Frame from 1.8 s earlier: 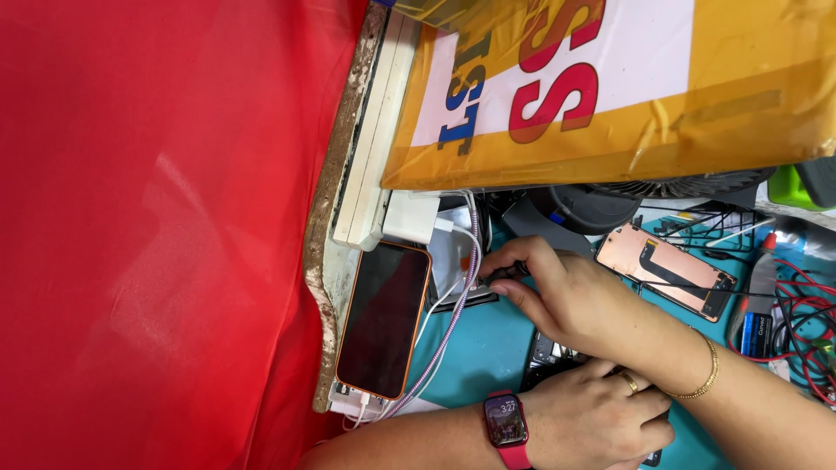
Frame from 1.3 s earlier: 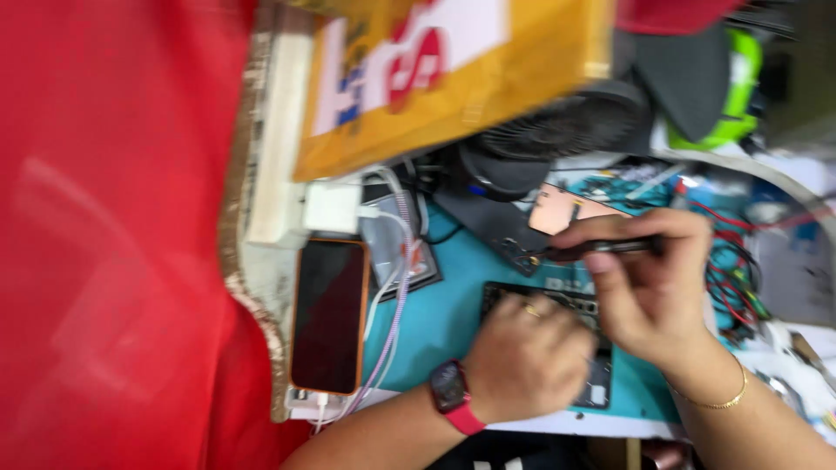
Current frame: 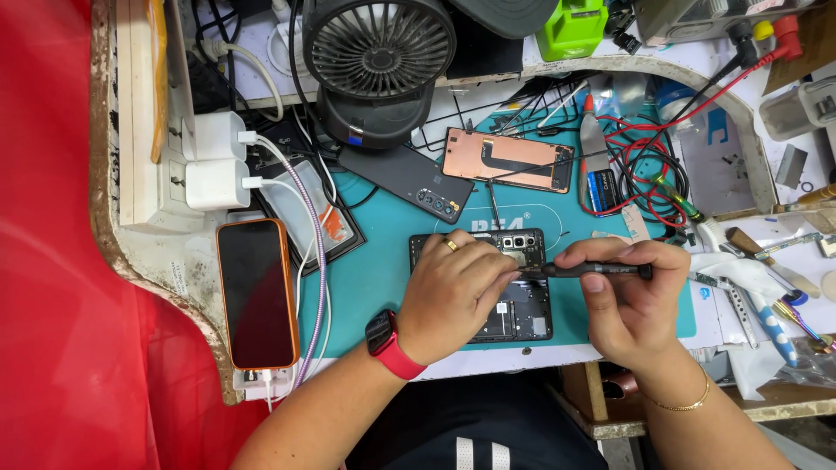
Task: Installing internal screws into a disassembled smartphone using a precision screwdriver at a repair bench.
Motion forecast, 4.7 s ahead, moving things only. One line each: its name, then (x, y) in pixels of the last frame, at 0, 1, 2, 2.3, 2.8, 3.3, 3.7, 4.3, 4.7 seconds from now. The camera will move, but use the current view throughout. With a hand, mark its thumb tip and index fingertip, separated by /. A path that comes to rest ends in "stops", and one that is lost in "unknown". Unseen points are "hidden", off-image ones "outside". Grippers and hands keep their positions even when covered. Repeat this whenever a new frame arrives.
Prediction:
black precision screwdriver: (592, 270) (589, 245) (575, 237) (571, 230) (565, 229) (626, 258) (628, 262) (634, 269) (634, 269)
left hand: (517, 271)/(513, 267) (446, 235)/(449, 192) (394, 223)/(381, 201) (400, 222)/(387, 200) (394, 224)/(387, 205) (478, 314)/(472, 289) (446, 263)/(462, 259) (503, 349)/(480, 267) (442, 347)/(427, 276)
right hand: (595, 278)/(625, 266) (583, 246)/(605, 224) (561, 247)/(574, 223) (552, 246)/(575, 218) (541, 238)/(567, 206) (623, 266)/(630, 240) (618, 270)/(635, 248) (518, 331)/(511, 281) (562, 312)/(534, 280)

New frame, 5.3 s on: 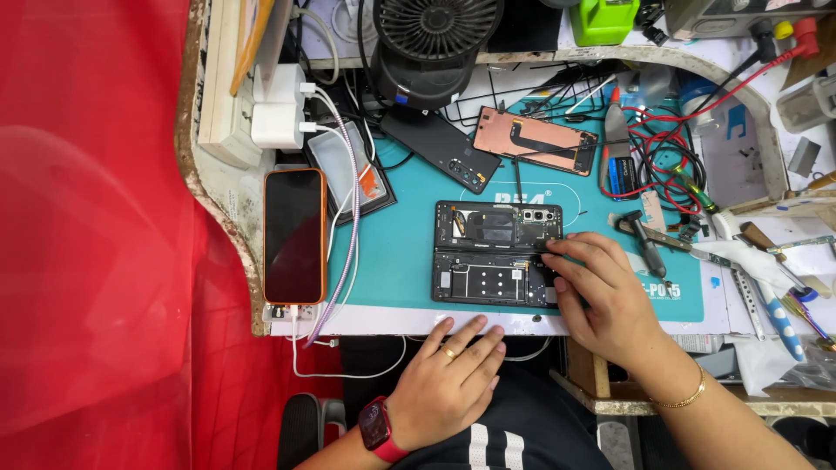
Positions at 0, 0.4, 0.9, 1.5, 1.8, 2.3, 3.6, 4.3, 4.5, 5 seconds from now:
metal tweezers: (747, 300) (747, 300) (747, 300) (747, 300) (746, 300) (745, 299) (451, 248) (443, 258) (444, 250) (444, 243)
left hand: (496, 375)/(505, 348) (450, 313)/(455, 301) (450, 316)/(461, 314) (469, 375)/(482, 373) (446, 388)/(442, 388) (418, 299)/(410, 283) (419, 306)/(393, 280) (378, 307)/(374, 293) (375, 309)/(372, 293) (370, 309)/(370, 295)
right hand: (563, 276)/(545, 260) (559, 278)/(544, 264) (560, 276)/(547, 263) (587, 272)/(576, 261) (743, 298)/(736, 290) (774, 346)/(771, 328) (460, 249)/(460, 255) (451, 257)/(456, 267) (453, 250)/(459, 258) (484, 230)/(437, 239)

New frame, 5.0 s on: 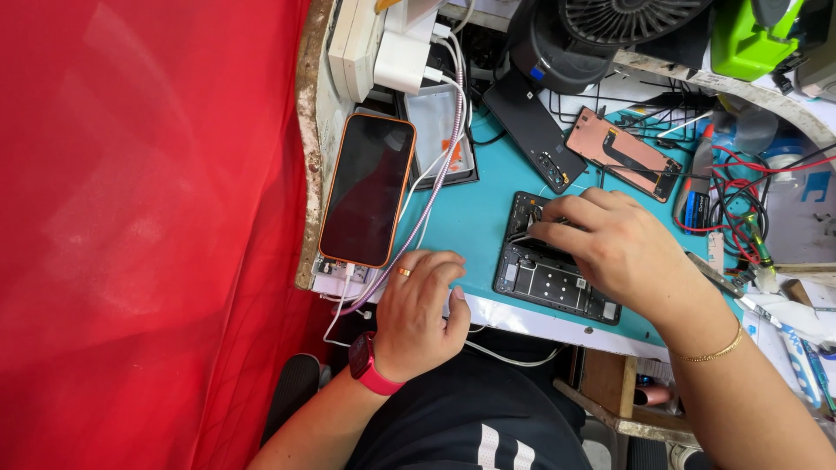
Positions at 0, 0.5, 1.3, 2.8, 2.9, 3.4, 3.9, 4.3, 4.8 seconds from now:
metal tweezers: (521, 238) (519, 243) (514, 255) (544, 308) (539, 304) (588, 269) (589, 266) (583, 265) (582, 265)
right hand: (583, 234)/(533, 232) (571, 230)/(532, 243) (542, 237)/(528, 253) (573, 323)/(542, 305) (572, 318)/(536, 299) (628, 292)/(586, 266) (631, 295)/(584, 265) (624, 299)/(578, 266) (625, 299)/(579, 264)

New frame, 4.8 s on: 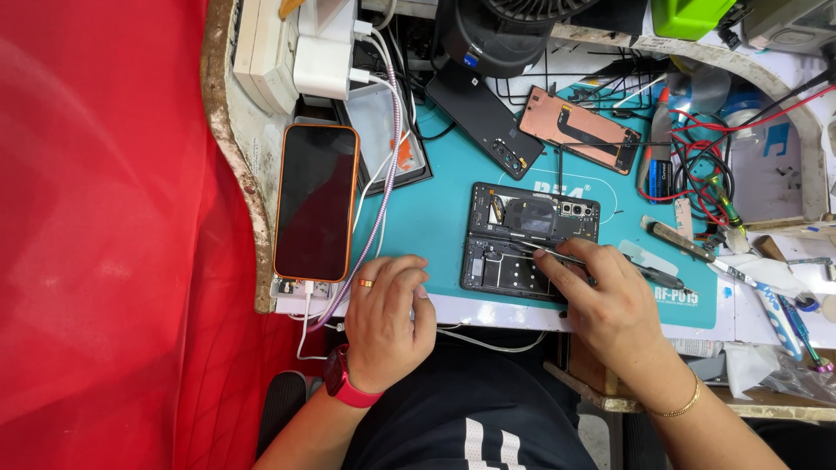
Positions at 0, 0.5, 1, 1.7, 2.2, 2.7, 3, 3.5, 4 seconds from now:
metal tweezers: (549, 251) (552, 250) (561, 253) (609, 263) (577, 253) (569, 243) (738, 274) (733, 294) (733, 294)
blue and white toothbrush: (767, 303) (767, 303) (767, 303) (767, 303) (767, 303) (767, 303) (772, 306) (781, 311) (817, 292)
right hand: (595, 281)/(543, 251) (573, 265)/(542, 257) (602, 274)/(553, 252) (650, 285)/(601, 263) (615, 280)/(568, 255) (606, 262)/(559, 247) (776, 302)/(768, 285) (787, 329)/(802, 313) outside

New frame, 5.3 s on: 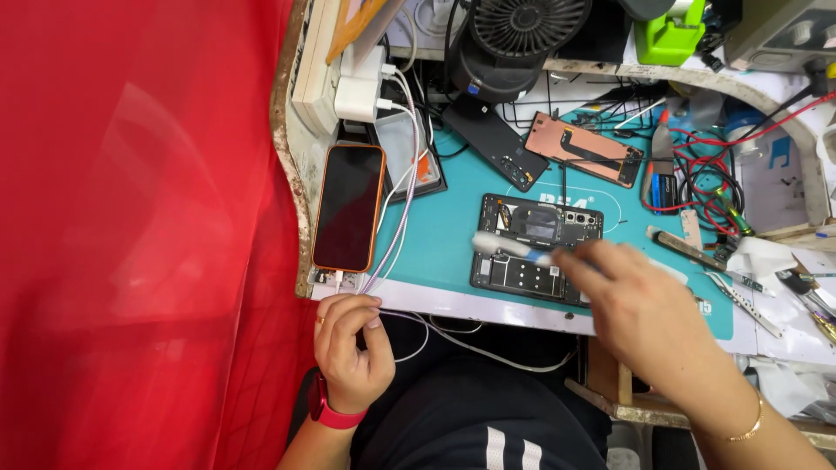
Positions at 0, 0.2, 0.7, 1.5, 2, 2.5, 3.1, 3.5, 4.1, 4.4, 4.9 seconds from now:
blue and white toothbrush: (538, 256) (532, 273) (542, 334) (563, 265) (593, 272) (679, 287) (678, 294) (691, 301) (709, 267) (675, 268) (705, 264)
left hand: (367, 315)/(374, 314) (369, 311)/(378, 311) (385, 300)/(394, 304) (482, 300)/(493, 271) (485, 302)/(493, 270) (530, 316)/(538, 280) (563, 313)/(568, 273) (572, 314)/(584, 277) (551, 273)/(555, 220) (570, 286)/(570, 225) (557, 286)/(539, 216)
right hand: (610, 293)/(556, 256) (605, 317)/(550, 279) (586, 372)/(564, 337) (626, 325)/(585, 273) (659, 327)/(618, 274) (752, 362)/(710, 293) (755, 364)/(710, 299) (779, 347)/(729, 309) (770, 317)/(746, 280) (739, 310)/(708, 277) (771, 313)/(745, 278)

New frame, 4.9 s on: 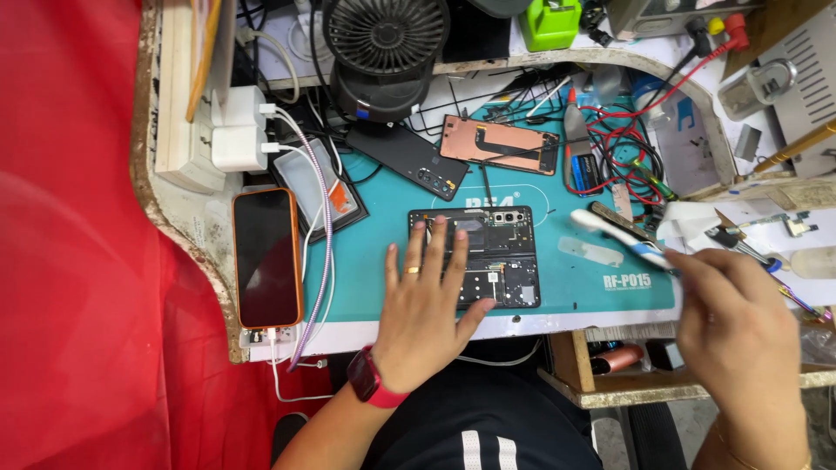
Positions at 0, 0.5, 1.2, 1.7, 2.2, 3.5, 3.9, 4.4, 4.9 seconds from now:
blue and white toothbrush: (634, 244) (636, 209) (624, 257) (616, 250) (625, 254) stops
gray electric rotary tool with blue lights and metal rod: (690, 347) (690, 347) (690, 347) (690, 347) (690, 347) (705, 366) (515, 363) (518, 350) (537, 293)
left hand: (494, 298)/(462, 231) (370, 301)/(372, 301) (424, 296)/(410, 249) (428, 297)/(415, 251) (421, 293)/(404, 247) (574, 384)/(574, 311) (465, 327)/(501, 299) (469, 324)/(492, 290) (415, 302)/(410, 270)
right hand: (701, 283)/(671, 253) (689, 251)/(672, 221) (654, 284)/(653, 270) (650, 277)/(651, 265) (768, 367)/(753, 355) (748, 405)/(742, 347) (558, 392)/(508, 344) (494, 310)/(487, 345) (514, 302)/(508, 282)

